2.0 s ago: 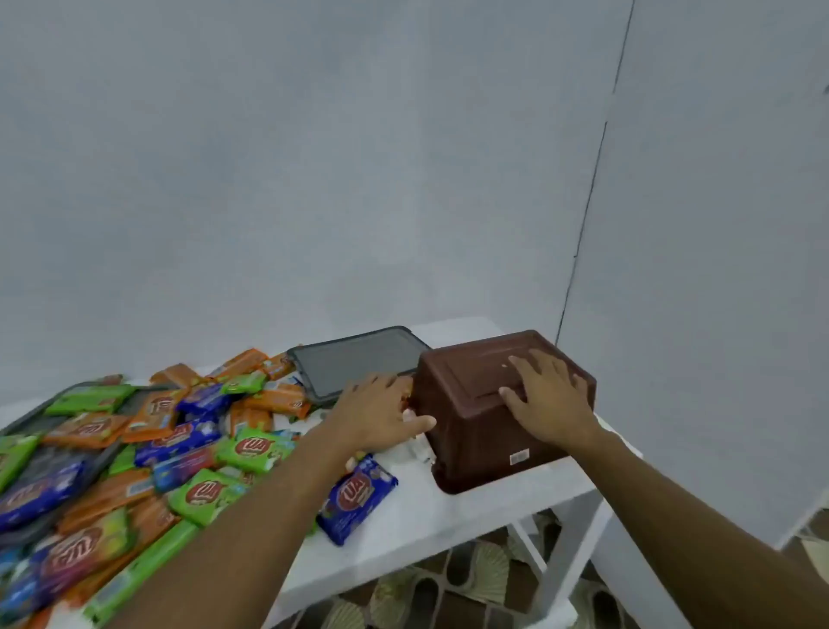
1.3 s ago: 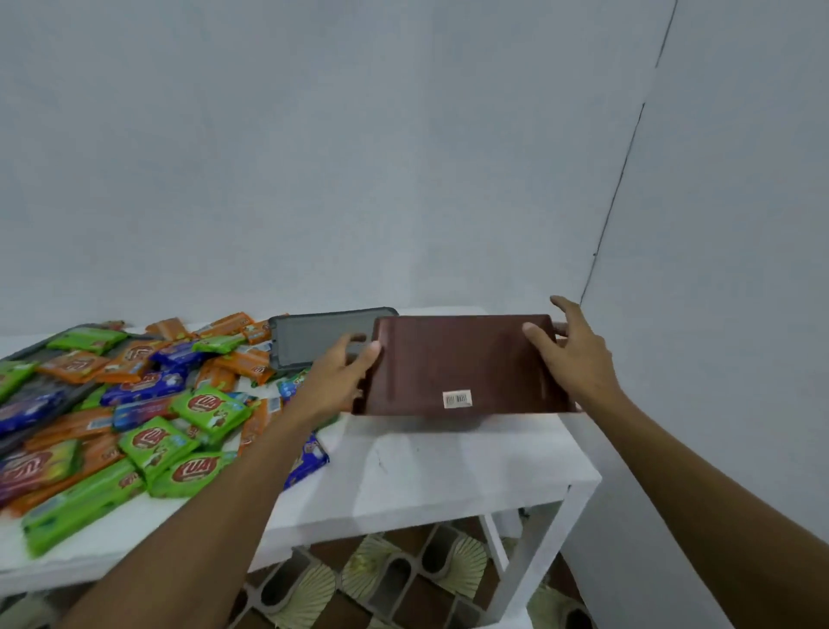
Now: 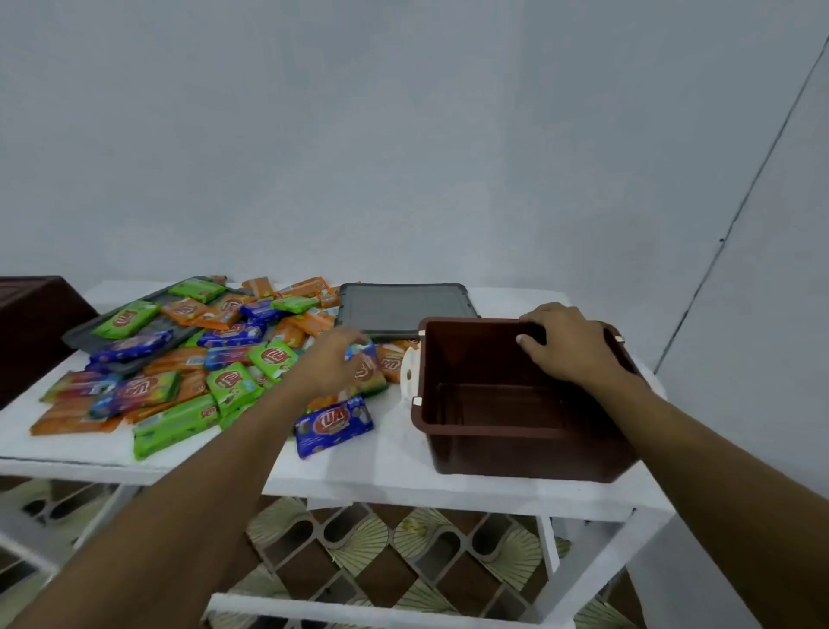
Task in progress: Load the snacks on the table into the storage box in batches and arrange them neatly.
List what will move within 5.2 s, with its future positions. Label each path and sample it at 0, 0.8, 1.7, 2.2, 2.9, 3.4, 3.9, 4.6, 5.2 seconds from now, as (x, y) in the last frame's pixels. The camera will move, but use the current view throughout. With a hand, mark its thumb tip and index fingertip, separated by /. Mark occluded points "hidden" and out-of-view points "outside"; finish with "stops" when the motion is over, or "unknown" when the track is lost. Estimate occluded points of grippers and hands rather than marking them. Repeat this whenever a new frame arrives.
green snack packet: hidden (248, 407) (457, 314) (477, 394) (466, 396) stops
blue snack packet: (333, 425) (328, 429) (541, 372) (542, 401) (548, 394) (541, 395) (535, 397) stops
green snack packet: (275, 359) (275, 359) (275, 359) (275, 359) (275, 359) (288, 373) (278, 351) (416, 298) (474, 434)
rainbow snack packet: (367, 367) (367, 367) (367, 367) (367, 367) (367, 367) (367, 367) (358, 379) (513, 339) (554, 431)
left hand: (362, 351)/(367, 340) (262, 436)/(285, 386) (462, 342)/(468, 297) (470, 409)/(484, 372) (456, 362)/(452, 356) (264, 387)/(304, 343) (279, 372)/(296, 327) (425, 321)/(429, 286) (470, 423)/(482, 426)
right hand: (517, 336)/(519, 320) (338, 447)/(326, 401) (547, 395)/(540, 355) (561, 417)/(537, 373) (527, 373)/(525, 364) (370, 339)/(353, 337) (373, 388)/(345, 354) (500, 371)/(501, 333) (564, 424)/(541, 411)

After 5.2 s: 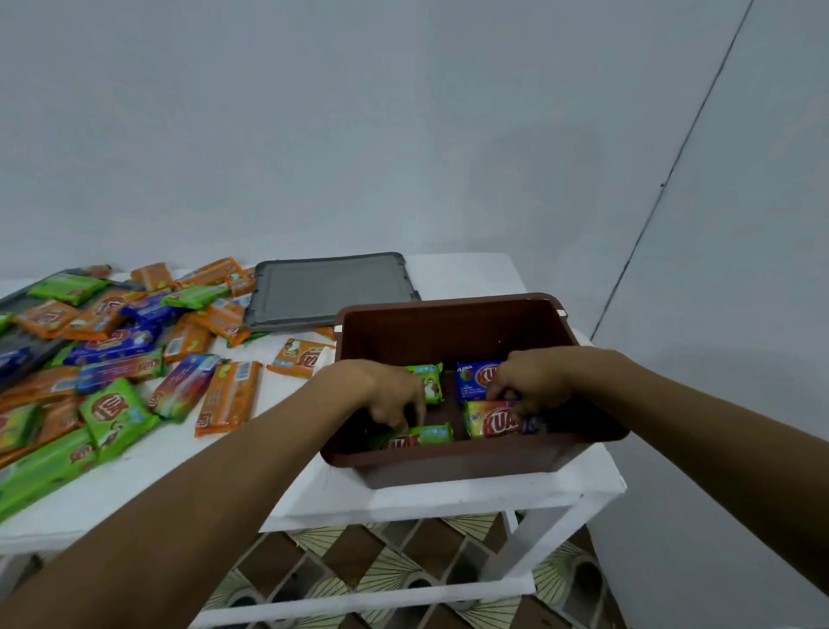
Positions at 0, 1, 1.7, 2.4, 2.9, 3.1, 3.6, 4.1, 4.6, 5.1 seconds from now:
green snack packet: (412, 437) (388, 445) stops
rainbow snack packet: (500, 419) (491, 442) stops
orange snack packet: (229, 396) (229, 396) (244, 382) (166, 372) (209, 317) (271, 297) (410, 374) (405, 390) (393, 387) (395, 389)
orange snack packet: (299, 357) (299, 357) (299, 357) (285, 380) (292, 281) (399, 305) (477, 385) stops
left hand: (407, 425)/(422, 424) (394, 399)/(391, 394) (261, 403)/(230, 365) (148, 357)/(162, 353) (205, 298)/(214, 291) (278, 272)/(284, 276) (402, 400)/(417, 340) (393, 394)/(415, 355) (375, 377)/(377, 360) (125, 425)/(144, 378)
right hand: (510, 414)/(485, 398) (492, 397)/(463, 386) (291, 327)/(277, 336) (267, 397)/(278, 353) (296, 270)/(293, 241) (413, 290)/(403, 279) (489, 363)/(492, 366) (476, 398)/(470, 367) (459, 382)/(444, 363) (235, 351)/(230, 351)

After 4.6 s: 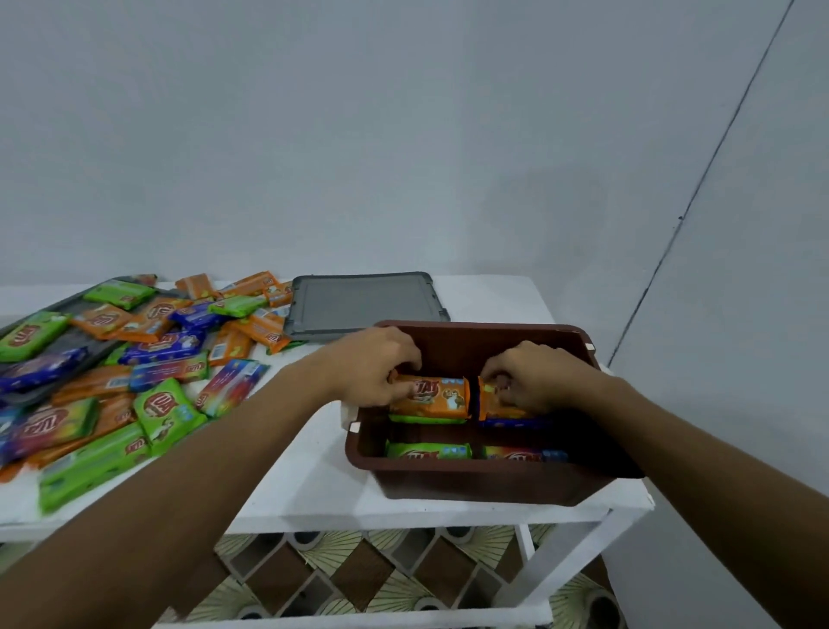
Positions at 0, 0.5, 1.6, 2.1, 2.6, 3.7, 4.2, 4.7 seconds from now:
green snack packet: (166, 412) (179, 419) (182, 416) (222, 393) (356, 323) (424, 445) stops
rainbow snack packet: (231, 386) (231, 386) (273, 370) (318, 338) (495, 372) (525, 448) stops
rainbow snack packet: (49, 428) (49, 428) (49, 428) (49, 428) (49, 428) (49, 428) (49, 428) (86, 423)
green snack packet: (93, 467) (93, 467) (93, 467) (93, 467) (93, 467) (93, 467) (93, 467) (71, 468)
left hand: (416, 385)/(416, 369) (178, 421)/(196, 378) (154, 430)/(201, 382) (215, 393)/(229, 375) (359, 313)/(353, 313) (413, 421)/(426, 409) (263, 411)/(275, 383) (55, 452)/(60, 402)
right hand: (493, 394)/(477, 376) (291, 354)/(285, 354) (247, 370)/(257, 356) (296, 331)/(303, 298) (488, 353)/(488, 327) (522, 410)/(495, 400) (370, 344)/(357, 349) (113, 484)/(110, 444)

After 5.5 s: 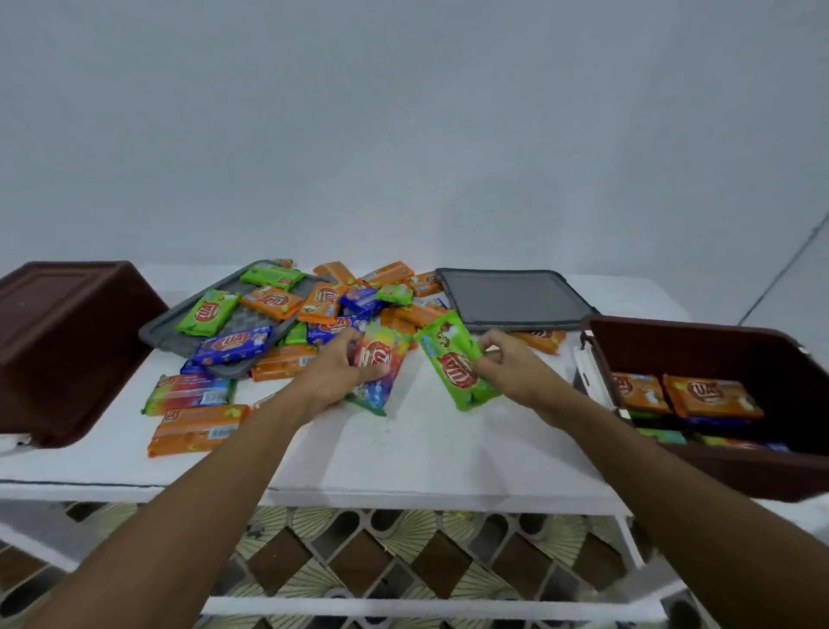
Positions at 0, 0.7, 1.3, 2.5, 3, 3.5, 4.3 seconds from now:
rainbow snack packet: (376, 366) (615, 298) (630, 380) (645, 382) (631, 383) stops
green snack packet: (459, 361) (724, 353) (715, 393) (715, 392) (686, 389) stops
orange snack packet: (308, 400) (308, 400) (308, 400) (308, 400) (308, 400) (318, 397) (394, 373)
orange snack packet: (198, 429) (198, 429) (198, 429) (198, 429) (198, 429) (198, 429) (273, 389)
left hand: (392, 365)/(372, 341) (617, 286)/(609, 251) (638, 359)/(633, 338) (631, 365)/(613, 345) (375, 408)/(367, 362) (306, 379)/(311, 386) (257, 353)/(270, 346)
right hand: (469, 364)/(475, 363) (737, 323)/(733, 299) (734, 390)/(715, 365) (703, 366)/(687, 354) (501, 355)/(495, 345) (335, 408)/(335, 380) (402, 336)/(404, 337)

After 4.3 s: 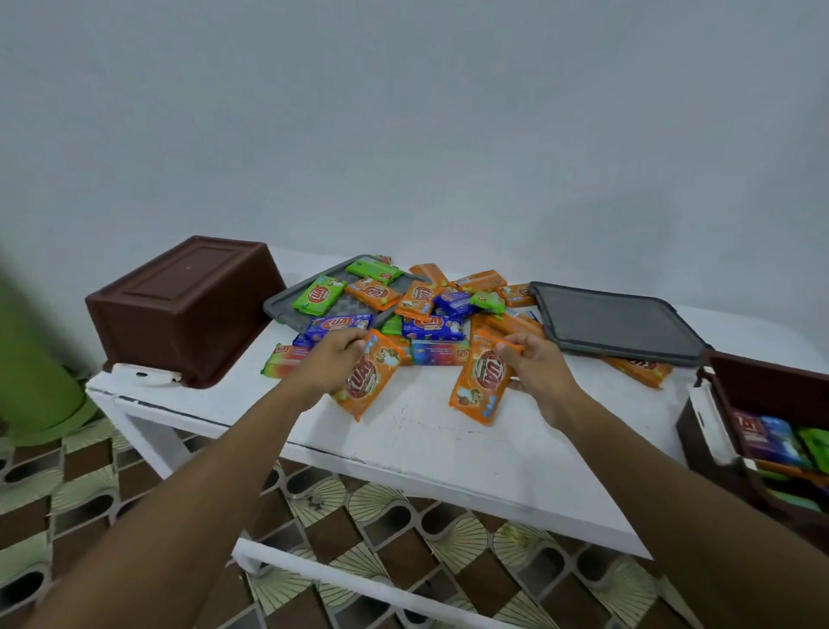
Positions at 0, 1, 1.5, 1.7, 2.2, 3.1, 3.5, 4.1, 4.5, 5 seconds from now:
orange snack packet: (483, 377) outside outside outside stops
orange snack packet: (367, 374) (792, 478) (760, 497) (745, 497) (759, 499) stops
blue snack packet: (434, 328) (434, 328) (434, 328) (434, 328) (434, 328) (434, 328) (429, 343) (429, 353) (456, 346) (648, 347)
rainbow snack packet: (439, 353) (439, 353) (439, 353) (439, 353) (439, 353) (439, 353) (452, 378) (486, 385) (533, 358) (826, 394)
left hand: (363, 337)/(374, 333) outside (787, 507)/(766, 485) (773, 500)/(754, 488) (739, 418)/(726, 402) (426, 349)/(428, 321) (426, 359)/(419, 342) (432, 371)/(419, 318) (462, 371)/(452, 320) (662, 378)/(652, 321)
right hand: (498, 343)/(499, 344) outside outside outside/(827, 479) outside/(794, 430) (466, 383)/(462, 347) (456, 392)/(471, 366) (495, 370)/(505, 368) (521, 362)/(521, 333) outside

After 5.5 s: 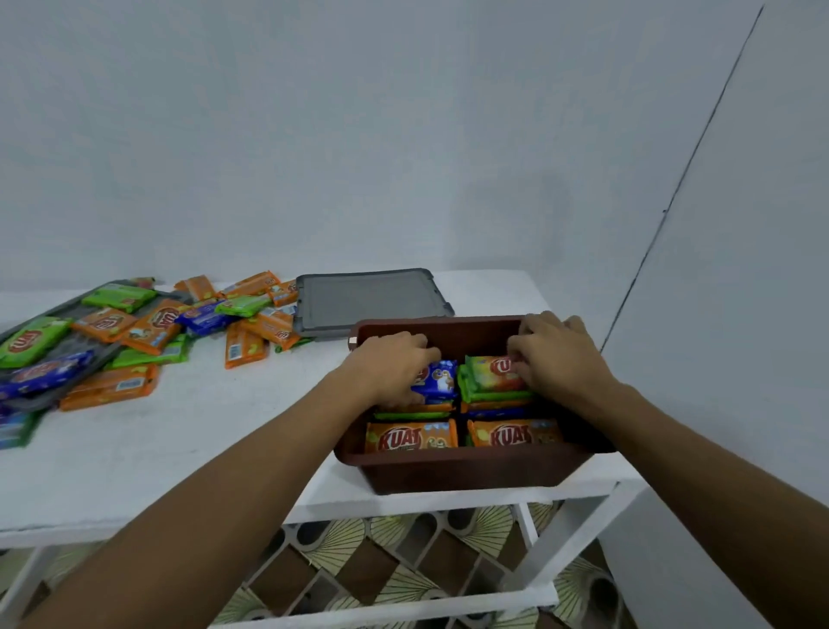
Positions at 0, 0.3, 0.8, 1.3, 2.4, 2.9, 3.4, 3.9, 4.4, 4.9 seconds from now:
orange snack packet: (271, 328) (271, 328) (271, 328) (271, 328) (271, 328) (280, 345) (301, 376) (305, 380) (303, 384) (305, 393)
orange snack packet: (245, 345) (245, 345) (245, 345) (245, 345) (245, 345) (245, 345) (235, 352) (222, 367) (207, 379) (191, 377)
left hand: (429, 396)/(440, 348) (423, 402)/(434, 348) (418, 396)/(421, 341) (413, 398)/(418, 344) (207, 401)/(213, 372) (205, 372)/(213, 349) (244, 376)/(236, 349) (177, 348)/(194, 348) (203, 370)/(198, 363) (180, 367)/(180, 342)
right hand: (513, 357)/(514, 356) (502, 395)/(499, 363) (495, 395)/(491, 351) (497, 396)/(497, 354) (273, 334)/(264, 321) (250, 359)/(265, 338) (286, 372)/(297, 354) (276, 375)/(300, 355) (261, 370)/(293, 338) (265, 388)/(267, 367)

